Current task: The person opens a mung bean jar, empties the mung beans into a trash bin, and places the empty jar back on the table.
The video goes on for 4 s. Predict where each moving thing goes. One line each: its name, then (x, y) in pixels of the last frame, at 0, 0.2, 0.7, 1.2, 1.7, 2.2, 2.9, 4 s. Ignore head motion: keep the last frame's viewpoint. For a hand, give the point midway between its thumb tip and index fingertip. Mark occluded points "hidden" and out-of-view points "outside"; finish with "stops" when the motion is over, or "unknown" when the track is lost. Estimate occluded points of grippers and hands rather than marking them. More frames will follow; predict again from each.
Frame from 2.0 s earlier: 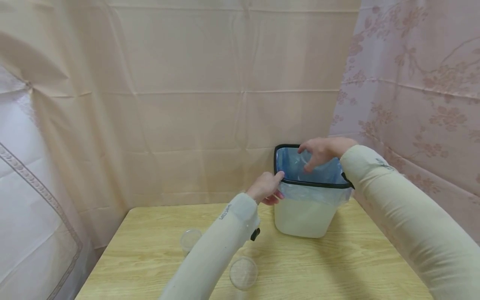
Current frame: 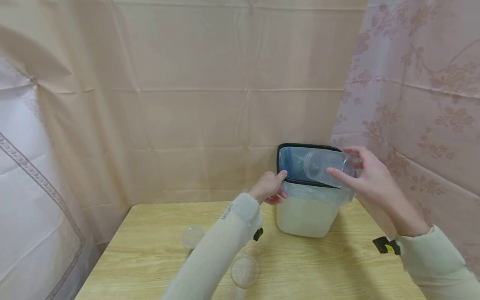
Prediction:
large clear plastic jar: (329, 167) (330, 169) (329, 174) (325, 182) (321, 188) (323, 190) (319, 194) (305, 216)
right hand: (337, 160) (340, 163) (337, 173) (329, 181) (326, 186) (326, 188) (322, 193) (308, 216)

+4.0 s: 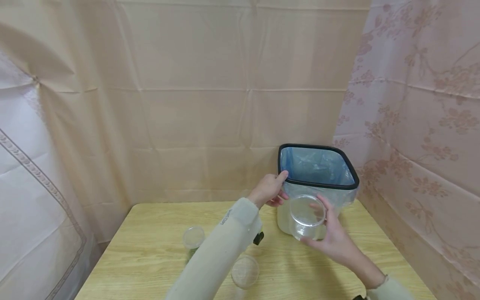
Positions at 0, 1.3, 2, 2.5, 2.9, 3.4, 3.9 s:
large clear plastic jar: (307, 217) (306, 250) (308, 254) (306, 253) stops
right hand: (310, 217) (309, 245) (310, 252) (309, 252) (308, 249) (307, 249) (305, 242)

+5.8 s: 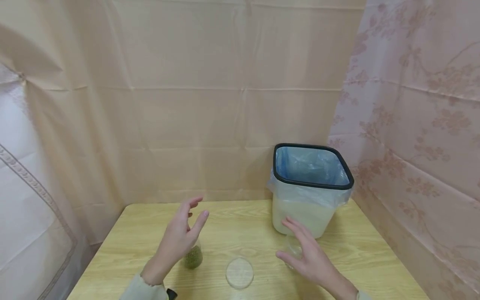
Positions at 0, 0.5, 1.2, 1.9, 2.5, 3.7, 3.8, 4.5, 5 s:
small clear jar of mung beans: (192, 252) (192, 252) (192, 252) (192, 252) (190, 249) (195, 249) (196, 249) (211, 247) (222, 246)
small clear screw lid: (188, 237) (188, 237) (188, 237) (188, 237) (188, 238) (194, 238) (195, 237) (214, 238) (228, 239)
left hand: (206, 205) (190, 213) (187, 236) (187, 242) (190, 243) (200, 248) (201, 248) (214, 247) (224, 248)
right hand: (280, 238) (275, 236) (270, 236) (267, 238) (262, 238) (248, 241) stops

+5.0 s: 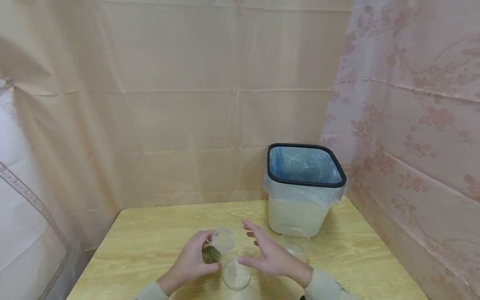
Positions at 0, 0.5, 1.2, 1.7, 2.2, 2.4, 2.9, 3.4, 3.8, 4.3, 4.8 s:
small clear jar of mung beans: (217, 247) (226, 252) (231, 255) (230, 256) (232, 262) (231, 263) (230, 264) (230, 265) (231, 266) (230, 259) (230, 258)
small clear screw lid: (223, 240) (236, 246) (246, 253) (245, 251) (246, 256) (245, 257) (244, 257) (244, 258) (244, 259) (244, 253) (245, 252)
left hand: (220, 249) (228, 252) (232, 254) (233, 255) (234, 262) (233, 263) (232, 264) (232, 266) (232, 266) (231, 259) (232, 258)
right hand: (242, 238) (240, 239) (240, 244) (242, 247) (243, 253) (243, 253) (242, 254) (241, 256) (242, 252) (245, 242) (244, 249)

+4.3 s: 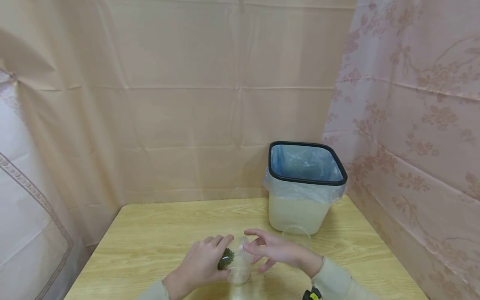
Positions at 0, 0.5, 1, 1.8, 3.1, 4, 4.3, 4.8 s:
right hand: (246, 238) (245, 245) (244, 248) (246, 238) (246, 249) (249, 249) (248, 251) (248, 243)

